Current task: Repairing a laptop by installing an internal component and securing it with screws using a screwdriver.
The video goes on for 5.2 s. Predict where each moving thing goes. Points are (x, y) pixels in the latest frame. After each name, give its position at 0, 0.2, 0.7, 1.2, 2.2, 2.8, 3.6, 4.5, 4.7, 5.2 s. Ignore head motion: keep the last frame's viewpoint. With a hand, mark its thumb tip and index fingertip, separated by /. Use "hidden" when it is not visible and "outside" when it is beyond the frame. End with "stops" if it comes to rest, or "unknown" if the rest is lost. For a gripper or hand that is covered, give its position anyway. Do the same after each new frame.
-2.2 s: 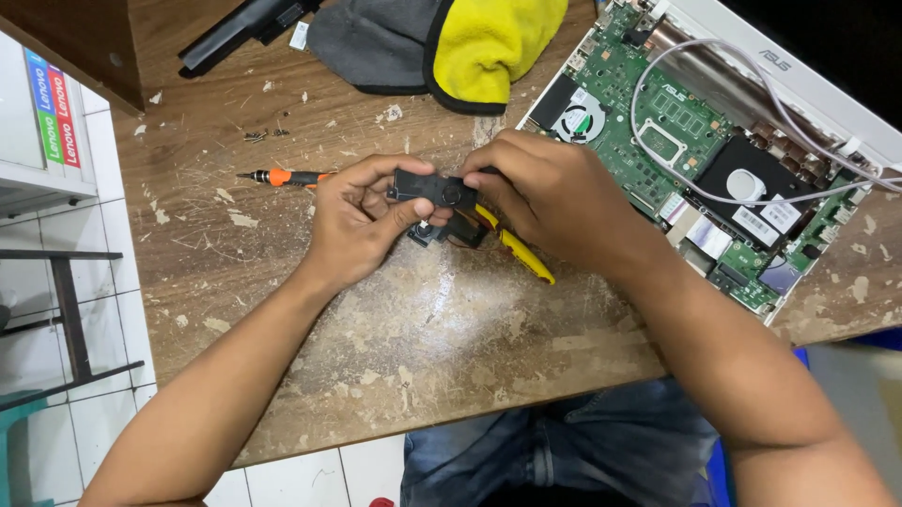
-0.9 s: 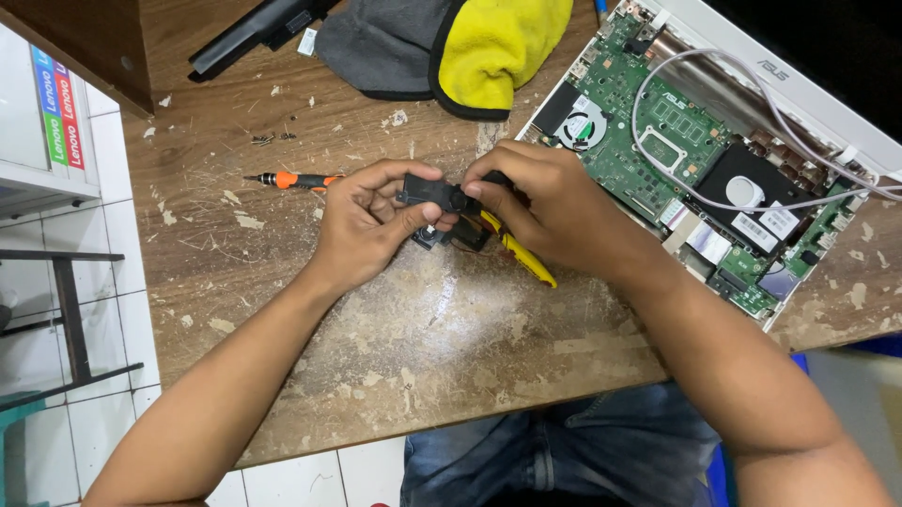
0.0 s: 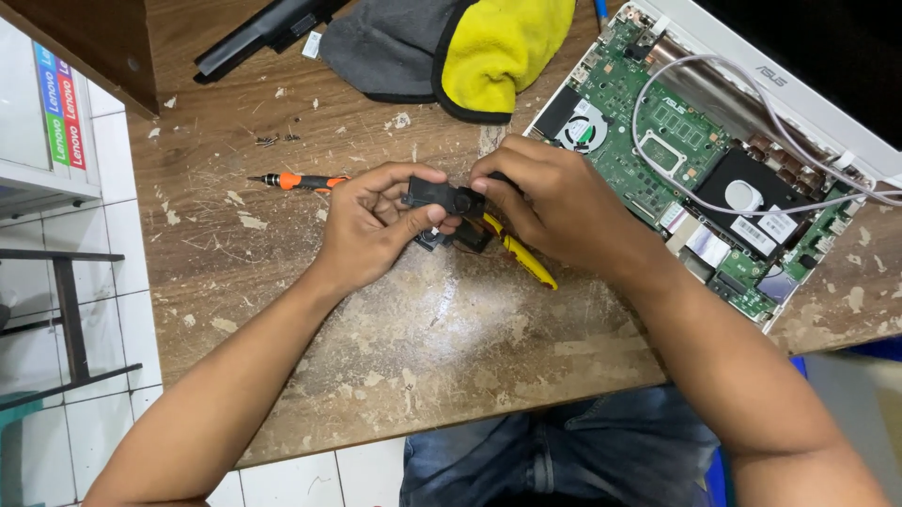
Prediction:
small black hand tool: (500, 180) (513, 160) (512, 164) (504, 174) (480, 189) (481, 185) (479, 204) (491, 186) (483, 187) (481, 201)
left hand: (444, 211)/(443, 172) (444, 209)/(441, 169) (443, 201)/(442, 166) (435, 189)/(440, 156) (440, 198)/(448, 166) (446, 204)/(453, 166) (444, 205)/(447, 170) (434, 192)/(433, 156) (442, 203)/(443, 166) (436, 194)/(434, 157)
right hand: (476, 183)/(468, 184) (492, 161)/(487, 159) (484, 165)/(479, 163) (485, 182)/(469, 174) (457, 192)/(441, 188) (455, 187)/(445, 185) (451, 209)/(435, 211) (465, 194)/(450, 196) (458, 195)/(440, 195) (453, 204)/(441, 209)

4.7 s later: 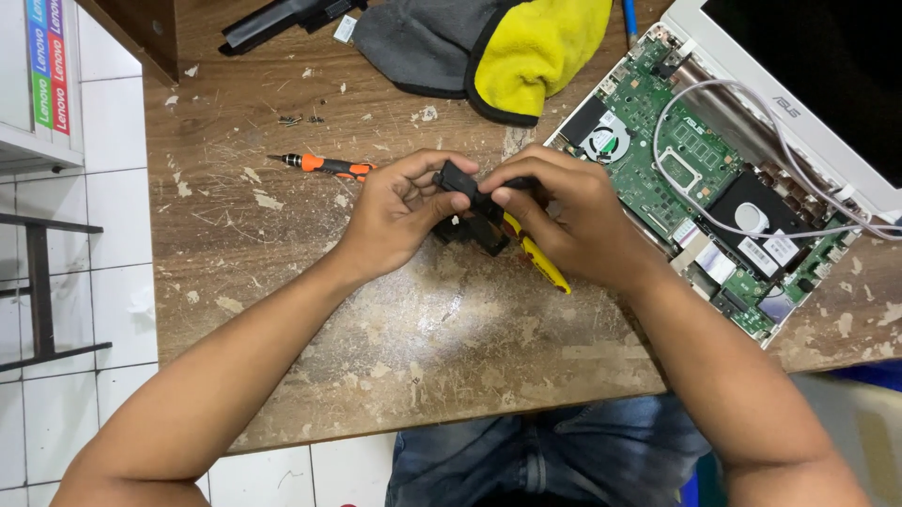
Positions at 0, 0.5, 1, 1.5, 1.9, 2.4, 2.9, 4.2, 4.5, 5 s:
black rectangular laptop speaker: (468, 190) (463, 185) (472, 191) (475, 190) (472, 191) (471, 183) (476, 192) (480, 217) (469, 195) (474, 207)
black L-shaped laptop speaker: (476, 231) (476, 231) (476, 231) (476, 231) (476, 231) (476, 231) (476, 231) (482, 254) stops
small black hand tool: (519, 183) (516, 197) (527, 170) (522, 169) (520, 187) (541, 170) (538, 171) (525, 189) (520, 203) (526, 188)
left hand: (470, 197)/(474, 160) (465, 187)/(466, 150) (474, 196)/(478, 159) (476, 199)/(483, 161) (475, 196)/(483, 161) (465, 188)/(473, 155) (470, 196)/(479, 158) (482, 224)/(496, 149) (462, 196)/(474, 130) (467, 207)/(480, 166)
right hand: (492, 189)/(476, 187) (488, 197)/(475, 201) (504, 168)/(493, 167) (502, 174)/(489, 170) (498, 188)/(484, 185) (515, 172)/(504, 174) (510, 170)/(497, 172) (499, 191)/(488, 193) (494, 204)/(484, 206) (502, 187)/(490, 187)

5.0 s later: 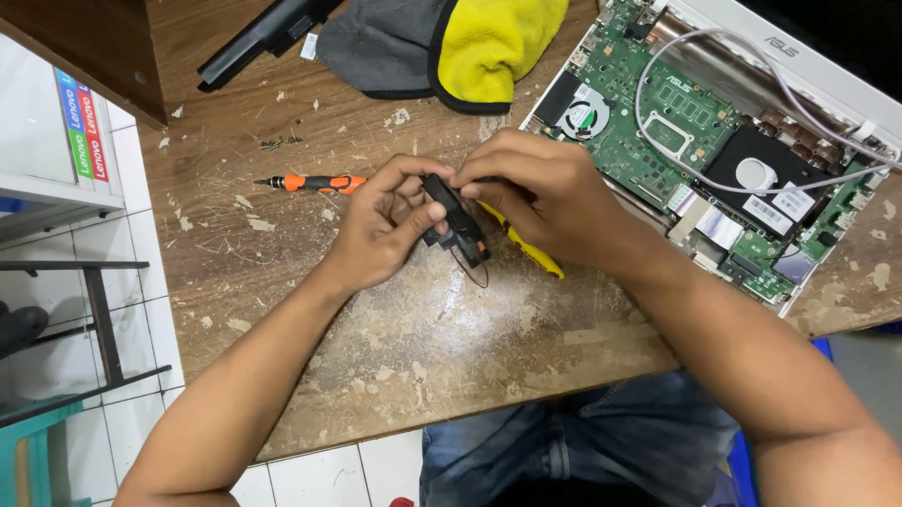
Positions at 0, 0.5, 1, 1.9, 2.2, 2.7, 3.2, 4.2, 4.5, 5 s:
black rectangular laptop speaker: (450, 206) (433, 187) (420, 171) (447, 190) (441, 201) (446, 202) (448, 209) (447, 206) (447, 193) (449, 179)
black L-shaped laptop speaker: (464, 246) (460, 239) (456, 227) (460, 251) (459, 255) (460, 258) (460, 258) (456, 259) (454, 257) (458, 249)
left hand: (443, 206)/(450, 164) (425, 184)/(425, 146) (402, 166)/(393, 139) (442, 201)/(445, 141) (441, 203)/(451, 146) (454, 222)/(451, 141) (455, 227)/(462, 167) (453, 226)/(460, 158) (440, 203)/(452, 143) (436, 197)/(445, 156)
right hand: (461, 185)/(450, 186) (461, 201)/(451, 207) (466, 198)/(460, 200) (454, 201)/(441, 197) (463, 177)/(453, 174) (462, 173)/(450, 168) (472, 178)/(462, 177) (457, 190)/(449, 190) (475, 165)/(473, 164) (453, 222)/(439, 212)

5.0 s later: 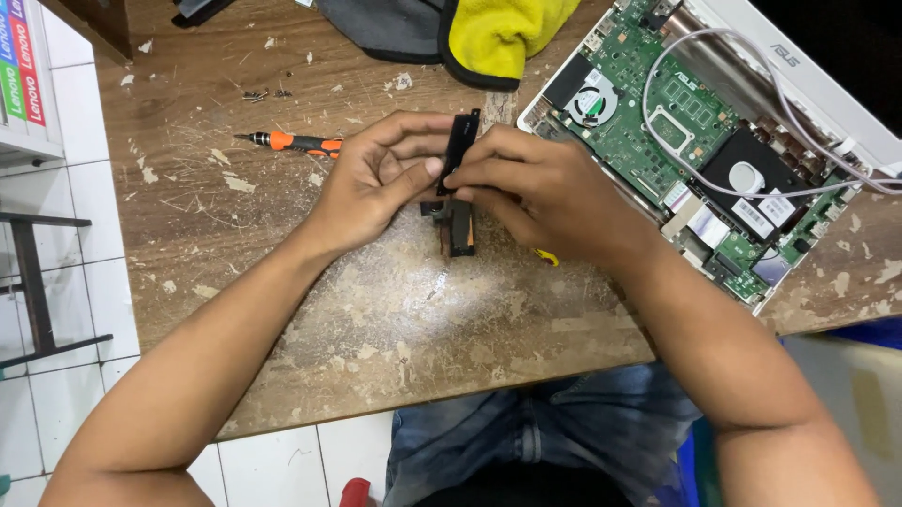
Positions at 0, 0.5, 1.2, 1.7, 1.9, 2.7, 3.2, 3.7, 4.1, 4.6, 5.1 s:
black rectangular laptop speaker: (458, 151) (445, 161) (443, 162) (431, 157) (439, 179) (441, 198) (402, 149) (419, 155) (409, 126) (404, 104) (404, 104)
black L-shaped laptop speaker: (458, 227) (454, 215) (460, 211) (457, 208) (454, 210) (461, 197) (422, 138) (437, 144) (433, 130) (379, 121) (379, 121)
small black hand tool: hidden hidden (514, 139) (514, 135) (506, 140) (547, 214) (560, 233) (573, 252) stops
yellow and red toothbrush: (544, 255) (544, 255) (544, 255) (544, 255) (544, 255) (595, 214) (646, 241) (727, 263) (640, 237) (492, 209) (590, 260)
left hand: (442, 168)/(455, 126) (456, 187)/(448, 101) (448, 173)/(451, 148) (438, 165)/(439, 142) (457, 185)/(445, 166) (458, 211)/(456, 201) (422, 155)/(427, 140) (446, 161)/(449, 145) (432, 144)/(444, 140) (446, 204)/(483, 160) (522, 262)/(511, 257)
right hand: (462, 196)/(448, 184) (461, 176)/(456, 166) (485, 145)/(470, 151) (494, 134)/(480, 141) (498, 145)/(499, 149) (547, 231)/(543, 216) (570, 240)/(578, 229) (645, 264)/(642, 236) (608, 257)/(617, 226) (522, 229)/(522, 212) (588, 277)/(587, 259)

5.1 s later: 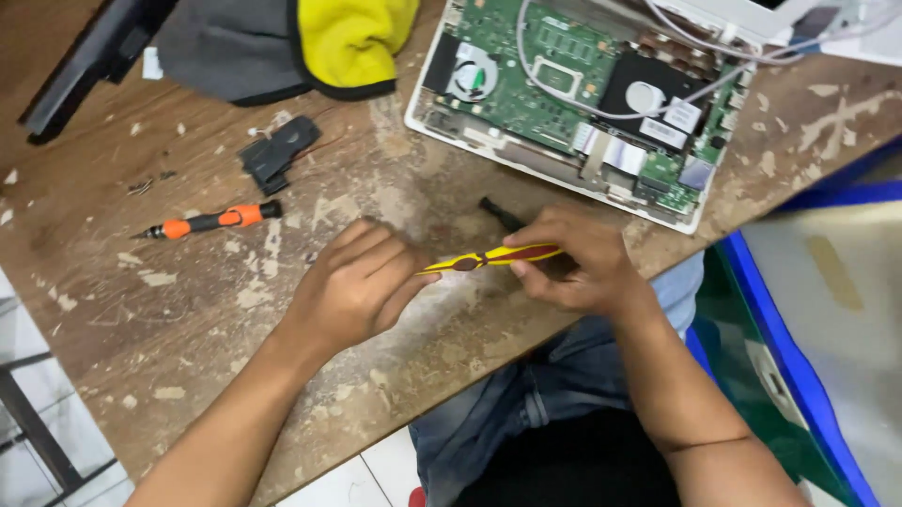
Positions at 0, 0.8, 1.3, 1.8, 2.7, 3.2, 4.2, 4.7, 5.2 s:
yellow and red toothbrush: (479, 261) (520, 247) (612, 210) (668, 168) (666, 153) (499, 211) (352, 179) stops
orange and black screwdriver: (209, 221) (209, 221) (209, 221) (209, 221) (209, 221) (209, 221) (200, 214) (369, 203) (839, 101)
opened white ASUS laptop: (593, 75) (593, 75) (593, 75) (590, 94) (564, 133) stops
left hand: (435, 273)/(428, 269) (469, 262)/(457, 248) (569, 209)/(552, 199) (537, 202)/(516, 187) (531, 245)/(514, 243) (437, 250)/(430, 248) (373, 235)/(348, 218) (382, 242)/(356, 229) (519, 239)/(520, 214)
right hand: (509, 262)/(503, 245) (612, 243)/(606, 229) (652, 224)/(664, 195) (714, 200)/(693, 183) (701, 192)/(684, 184) (522, 233)/(526, 209) (255, 229)/(249, 211) (382, 209)/(388, 189) (867, 89)/outside

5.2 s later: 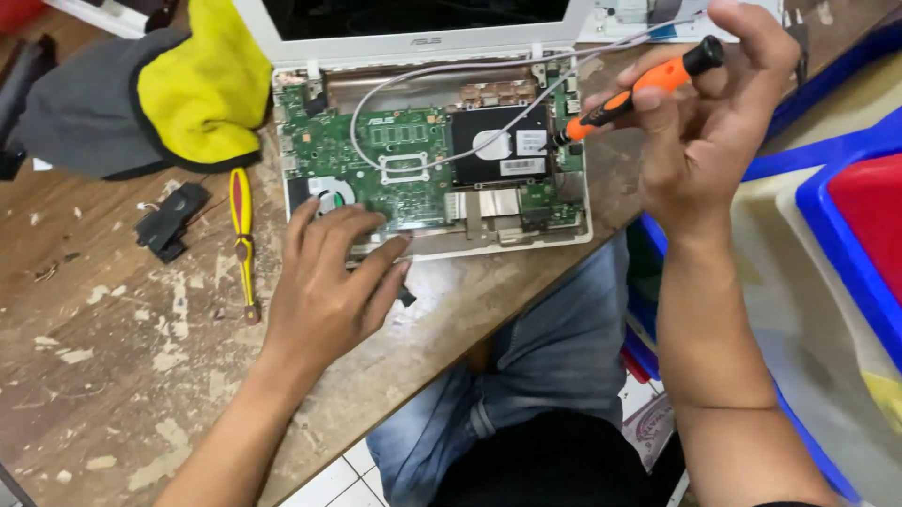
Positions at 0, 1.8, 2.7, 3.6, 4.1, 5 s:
orange and black screwdriver: (631, 99) (719, 3) (644, 27) (638, 43) (620, 45) (658, 51)
opened white ASUS laptop: (430, 152) (433, 153) (432, 157) (429, 174) stops
left hand: (407, 263)/(399, 240) (441, 215)/(443, 205) (514, 164)/(504, 99) (514, 180)/(503, 117) (513, 179)/(504, 115) (546, 112)/(538, 102)
right hand: (653, 84)/(715, 24) outside (620, 32)/outside (618, 52)/(682, 13) (605, 49)/(660, 5) (643, 48)/(707, 13)

